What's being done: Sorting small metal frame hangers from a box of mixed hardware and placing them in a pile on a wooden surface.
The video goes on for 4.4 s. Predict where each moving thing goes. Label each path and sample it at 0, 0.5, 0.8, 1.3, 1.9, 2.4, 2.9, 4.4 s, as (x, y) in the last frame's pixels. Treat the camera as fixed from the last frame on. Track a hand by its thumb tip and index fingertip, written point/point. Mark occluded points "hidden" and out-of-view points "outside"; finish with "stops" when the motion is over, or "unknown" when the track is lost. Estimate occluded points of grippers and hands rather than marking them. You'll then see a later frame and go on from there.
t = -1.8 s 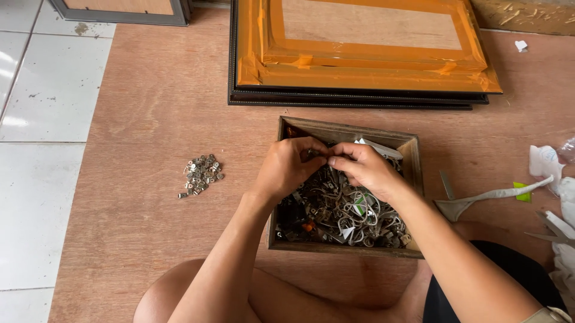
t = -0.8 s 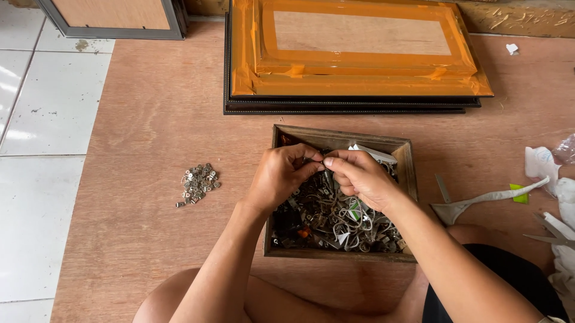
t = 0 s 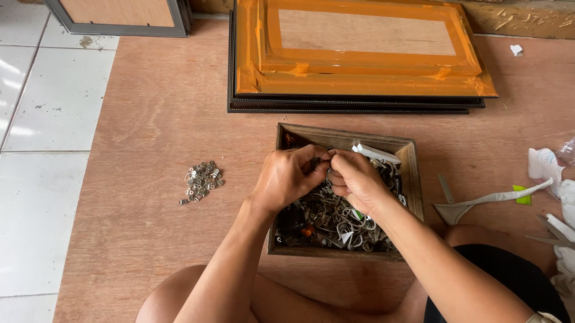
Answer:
small metal frame hanger: (329, 160) (316, 162) (315, 159) (317, 160) (324, 168) (323, 173) (330, 172) (328, 168)
handful of small metal hangers: hidden (301, 161) (300, 160) (302, 159) (306, 169) (308, 173) (308, 174) hidden
left hand: (325, 168)/(326, 159) (310, 167)/(313, 158) (310, 168)/(308, 160) (311, 169)/(311, 159) (319, 177)/(321, 169) (321, 182)/(320, 174) (321, 184)/(319, 176) (319, 172)/(325, 168)
right hand: (328, 164)/(319, 159) (329, 158)/(320, 163) (327, 184)/(327, 183) (327, 172)/(325, 172) (328, 167)/(324, 169) (328, 176)/(325, 173) (328, 171)/(327, 173) (330, 160)/(342, 167)

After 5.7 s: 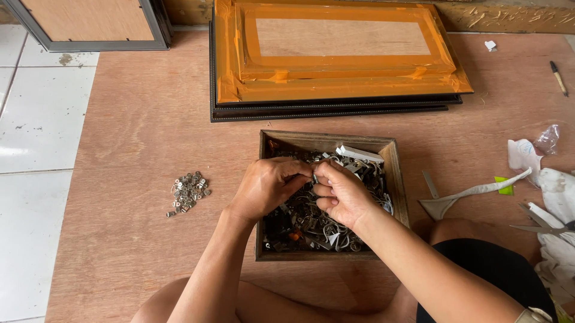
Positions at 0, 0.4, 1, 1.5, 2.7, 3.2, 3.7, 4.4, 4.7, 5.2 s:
small metal frame hanger: (314, 178) (314, 176) (313, 177) (313, 180) (312, 178) (310, 167) (322, 158) (194, 174) (164, 195) (164, 195)
left hand: (304, 177)/(310, 177) (304, 178)/(309, 177) (304, 178)/(307, 177) (304, 181)/(309, 181) (309, 182)/(307, 175) (307, 178)/(304, 164) (304, 166)/(306, 162) (253, 145)/(262, 149) (242, 121)/(269, 127) (274, 134)/(328, 150)
right hand: (313, 171)/(315, 168) (314, 172)/(316, 169) (313, 172)/(310, 169) (314, 176)/(305, 171) (313, 191)/(308, 185) (313, 174)/(309, 174) (319, 172)/(327, 178) (171, 168)/(176, 175) (149, 138)/(148, 133) (337, 172)/(329, 164)

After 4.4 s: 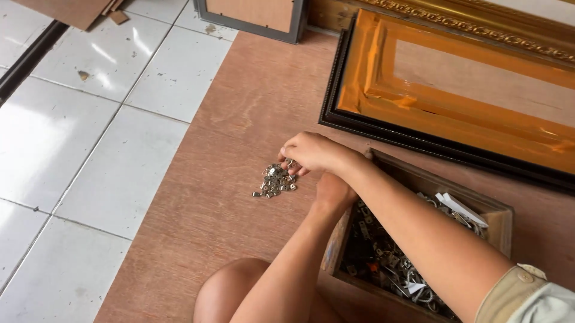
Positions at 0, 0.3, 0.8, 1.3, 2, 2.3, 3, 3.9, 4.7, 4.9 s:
small metal frame hanger: (288, 162) (260, 171) stops
handful of small metal hangers: hidden hidden (421, 213) (431, 203) (425, 205) (431, 201) (410, 179) hidden hidden hidden
left hand: (364, 157)/(366, 163) (371, 134)/(391, 147) (393, 156)/(444, 191) (428, 197)/(426, 189) (424, 195)/(424, 195) (429, 203)/(424, 203) (404, 182)/(406, 180) (401, 190)/(400, 187) stops
right hand: (282, 151)/(280, 158) (290, 122)/(282, 116) (456, 220)/(451, 208) (443, 212)/(441, 206) (436, 205)/(434, 203) (443, 205)/(440, 208) (419, 264)/(413, 260) (392, 233)/(392, 224) (413, 247)/(414, 245) (409, 243)/(407, 239)

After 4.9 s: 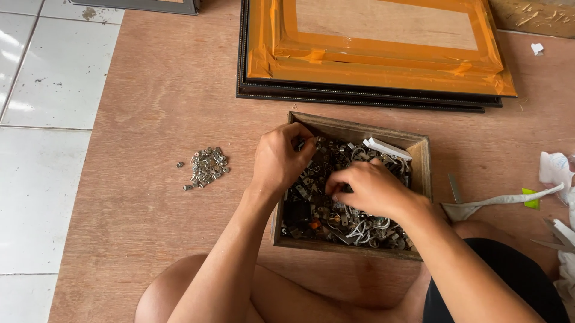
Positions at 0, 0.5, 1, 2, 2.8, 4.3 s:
left hand: (311, 143)/(311, 143) (311, 143)/(312, 143) (313, 146)/(313, 144) (313, 145)/(314, 142) (323, 146)/(323, 141) (330, 165)/(330, 167)
right hand: (336, 196)/(334, 192) (337, 186)/(335, 182) (336, 173)/(339, 167) (337, 170)/(339, 164) (349, 158)/(346, 161) (348, 167)/(348, 153)

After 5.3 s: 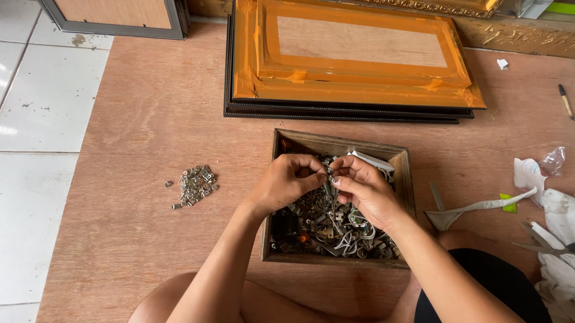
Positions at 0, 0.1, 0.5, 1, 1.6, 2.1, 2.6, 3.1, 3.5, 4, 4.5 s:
small metal frame hanger: (331, 178) (334, 180) (333, 180) (327, 172) (341, 168) (329, 170) (267, 158) (192, 143) stops
handful of small metal hangers: hidden hidden hidden hidden (271, 150) (246, 152) hidden hidden hidden (304, 165) hidden
small metal frame hanger: hidden hidden hidden hidden hidden hidden hidden hidden (324, 162) (315, 169) (313, 178)
left hand: (326, 181)/(326, 181) (332, 190)/(329, 184) (333, 189)/(328, 183) (322, 175)/(324, 173) (256, 122)/(282, 125) (227, 131)/(245, 127) (249, 142)/(258, 148) (241, 136)/(252, 140) (320, 168)/(325, 156) (314, 175)/(318, 166) (308, 185)/(310, 176)
right hand: (335, 180)/(332, 167) (336, 177)/(336, 166) (336, 179)/(347, 173) (329, 176)/(326, 169) (345, 161)/(338, 158) (330, 154)/(317, 152) (272, 104)/(261, 91) (303, 160)/(299, 156) (331, 160)/(326, 162) (331, 179)/(319, 170) (324, 200)/(321, 197)

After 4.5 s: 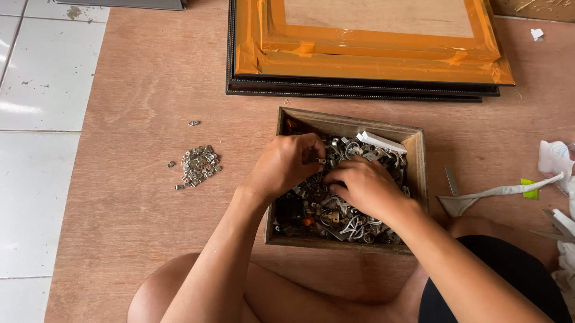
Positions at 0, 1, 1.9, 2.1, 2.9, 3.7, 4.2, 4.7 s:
small metal frame hanger: (322, 161) (325, 160) (326, 160) (327, 160) (327, 164) (337, 155) stops
left hand: (316, 168)/(319, 159) (317, 166)/(320, 155) (320, 169)/(322, 158) (320, 169)/(321, 157) (322, 171)/(325, 160) (339, 167)/(338, 152) (336, 164)/(338, 151) (334, 158)/(335, 149)
right hand: (333, 184)/(330, 181) (330, 190)/(327, 182) (336, 180)/(335, 174) (333, 172)/(334, 166) (331, 176)/(336, 176) (344, 155)/(344, 156) (347, 153)/(347, 153) (345, 158)/(344, 157)

